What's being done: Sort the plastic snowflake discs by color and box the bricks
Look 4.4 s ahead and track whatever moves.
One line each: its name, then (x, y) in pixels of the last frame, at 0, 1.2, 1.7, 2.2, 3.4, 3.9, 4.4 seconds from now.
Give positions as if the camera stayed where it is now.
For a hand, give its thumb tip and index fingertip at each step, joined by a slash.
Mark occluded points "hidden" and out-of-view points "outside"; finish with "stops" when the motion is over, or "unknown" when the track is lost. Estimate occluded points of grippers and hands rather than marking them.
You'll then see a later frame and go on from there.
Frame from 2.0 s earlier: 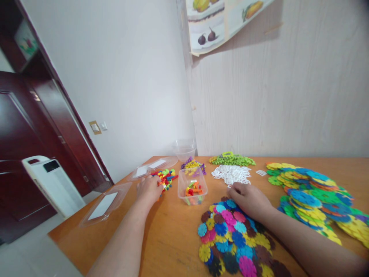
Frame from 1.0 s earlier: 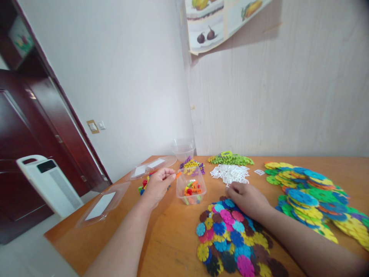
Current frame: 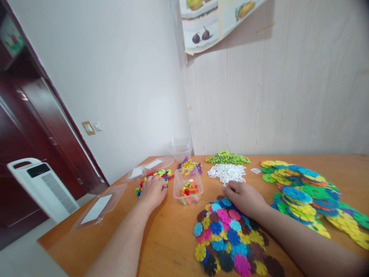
left hand: (163, 189)/(165, 189) (166, 186)/(168, 188) (175, 175)/(178, 172) (160, 190)/(163, 187) (173, 176)/(174, 170) unknown

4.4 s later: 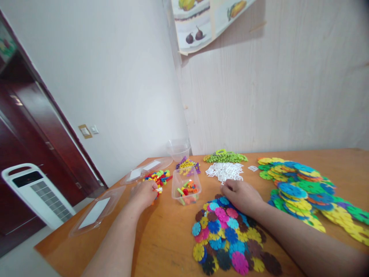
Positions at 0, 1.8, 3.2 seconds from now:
left hand: (157, 192)/(157, 193) (162, 187)/(164, 186) (164, 193)/(169, 194)

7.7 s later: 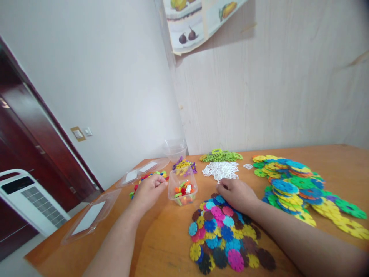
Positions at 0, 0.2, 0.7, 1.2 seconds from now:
left hand: (167, 184)/(164, 187) (169, 180)/(168, 179) (151, 196)/(146, 196) (152, 194)/(147, 195)

